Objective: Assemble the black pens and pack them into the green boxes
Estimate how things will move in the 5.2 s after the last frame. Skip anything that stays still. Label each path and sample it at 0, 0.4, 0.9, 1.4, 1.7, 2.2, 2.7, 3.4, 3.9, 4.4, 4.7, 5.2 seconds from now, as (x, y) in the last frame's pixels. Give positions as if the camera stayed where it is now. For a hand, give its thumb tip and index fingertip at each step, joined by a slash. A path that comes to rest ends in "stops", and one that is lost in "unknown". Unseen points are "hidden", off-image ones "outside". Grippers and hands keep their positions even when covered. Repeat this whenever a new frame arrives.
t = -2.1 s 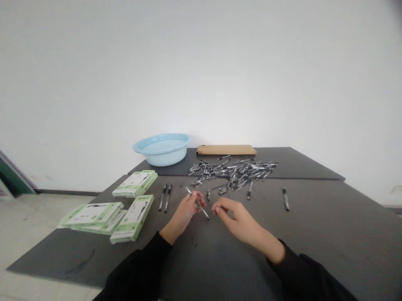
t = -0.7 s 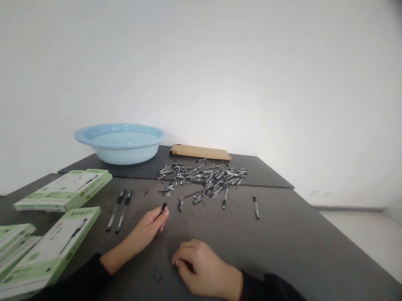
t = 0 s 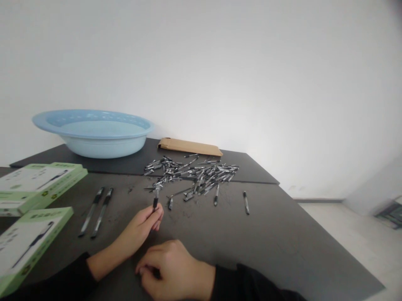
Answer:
black capped gel pen: (155, 205) (150, 209) (121, 203) (133, 215) (132, 214) (133, 225) (148, 211) (110, 211) (104, 212) (107, 214) (110, 211) (113, 211)
left hand: (164, 207)/(158, 223) (161, 211)/(155, 228) (142, 200)/(135, 219) (144, 205)/(148, 226) (147, 205)/(140, 239) (152, 220)/(147, 247) (157, 298)/outside (159, 280)/(143, 298) (163, 278)/(149, 296) (162, 278)/(148, 297) (161, 276)/(149, 295) (162, 269)/(150, 291)
right hand: (143, 279)/(135, 277) (145, 280)/(135, 281) (145, 288)/(135, 298) (148, 279)/(141, 288) (154, 261)/(161, 248) (156, 253)/(139, 247) (166, 228)/(155, 219) (120, 216)/(113, 212) (107, 227)/(106, 216) (101, 234)/(106, 222) (99, 233)/(105, 221) (103, 227)/(108, 213)

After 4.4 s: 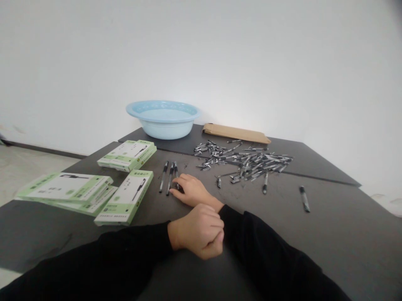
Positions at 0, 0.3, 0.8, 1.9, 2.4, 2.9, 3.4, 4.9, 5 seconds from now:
clear pen barrel with black grip: (265, 183) (265, 183) (265, 183) (265, 182) (268, 181) (253, 187) (230, 173) (255, 191) (254, 192)
left hand: (222, 236)/(212, 245) (221, 234)/(213, 244) (222, 229)/(213, 242) (251, 200)/(242, 217) (243, 189)/(242, 201) (248, 194)/(244, 198) (215, 183)/(222, 182) (249, 200)/(250, 207) (247, 199)/(250, 207)
right hand: (171, 191)/(172, 184) (170, 191)/(172, 184) (172, 187)/(173, 178) (266, 181)/(273, 185) (272, 187)/(273, 189) (257, 192)/(255, 190) (241, 170)/(234, 170) (299, 156)/(299, 180) (294, 155)/(296, 181)

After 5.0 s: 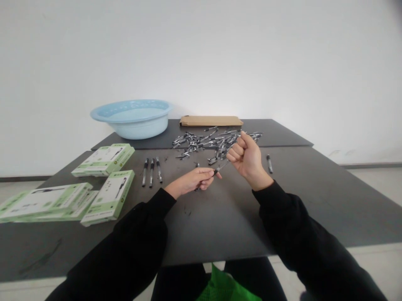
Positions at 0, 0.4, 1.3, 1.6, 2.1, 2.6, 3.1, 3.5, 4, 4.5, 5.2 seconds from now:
clear pen barrel with black grip: (220, 166) (221, 169) (190, 162) (195, 163) (205, 166) (204, 167) (204, 168) (205, 168) (202, 168) (193, 161) (189, 162)
thin black ink refill: hidden hidden (225, 161) (227, 156) (236, 152) (239, 156) (237, 159) (236, 160) (229, 161) (234, 159) (231, 161)
left hand: (216, 174)/(220, 179) (216, 175)/(221, 182) (193, 163)/(189, 161) (202, 166)/(195, 164) (207, 165)/(208, 170) (209, 164)/(210, 169) (209, 164)/(210, 170) (211, 164)/(208, 173) (209, 163)/(208, 171) (202, 162)/(201, 166) (201, 169)/(199, 173)
right hand: (240, 130)/(248, 150) (239, 133)/(247, 150) (225, 162)/(221, 155) (226, 157)/(231, 153) (230, 147)/(232, 150) (227, 145)/(224, 159) (223, 148)/(222, 162) (221, 150)/(221, 164) (223, 149)/(221, 161) (225, 148)/(223, 158) (220, 152)/(221, 163)

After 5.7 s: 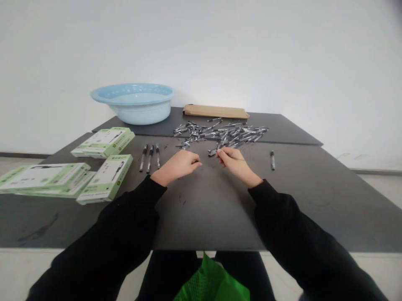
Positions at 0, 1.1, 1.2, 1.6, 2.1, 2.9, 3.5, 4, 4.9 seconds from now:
thin black ink refill: (224, 152) (220, 155) (220, 155) (219, 164) (219, 171) hidden hidden (220, 173) (220, 171)
right hand: (217, 150)/(217, 159) (217, 155)/(215, 159) (217, 155)/(215, 159) (220, 162)/(212, 161) (223, 162)/(211, 157) (201, 171)/(196, 156) (211, 162)/(206, 161) (215, 159)/(211, 161) (216, 159)/(213, 161)

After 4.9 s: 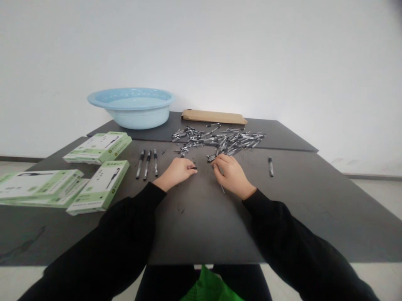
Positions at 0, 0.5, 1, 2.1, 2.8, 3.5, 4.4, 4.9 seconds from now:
clear pen barrel with black grip: (191, 167) (187, 153) (195, 163) (198, 166) stops
thin black ink refill: (219, 180) hidden hidden (229, 169) stops
left hand: (198, 170)/(197, 170) (195, 155)/(192, 160) (199, 162)/(196, 163) (200, 169)/(203, 167) stops
right hand: (216, 167)/(212, 169) (225, 175)/(219, 165) unknown

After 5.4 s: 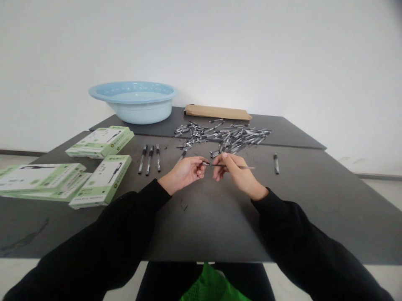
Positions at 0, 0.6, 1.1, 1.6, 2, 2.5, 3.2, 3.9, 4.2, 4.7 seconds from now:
thin black ink refill: (231, 166) (232, 161) (233, 162) (225, 177) (228, 173) (228, 173) (226, 178) (223, 183) (211, 178) (212, 178)
left hand: (203, 163)/(207, 162) (207, 157)/(209, 160) (206, 158)/(208, 161) (205, 158)/(201, 165) (205, 160)/(199, 168) (207, 163)/(199, 171) (205, 163)/(198, 167) (208, 163)/(199, 168) (207, 159)/(200, 167) (207, 157)/(202, 167)
right hand: (221, 153)/(215, 165) (226, 148)/(218, 160) (224, 149)/(217, 162) (213, 167)/(211, 174) (215, 163)/(211, 173) (214, 163)/(210, 174) (214, 167)/(211, 176) (209, 174)/(208, 181) (208, 178)/(204, 182) (209, 178)/(205, 181)

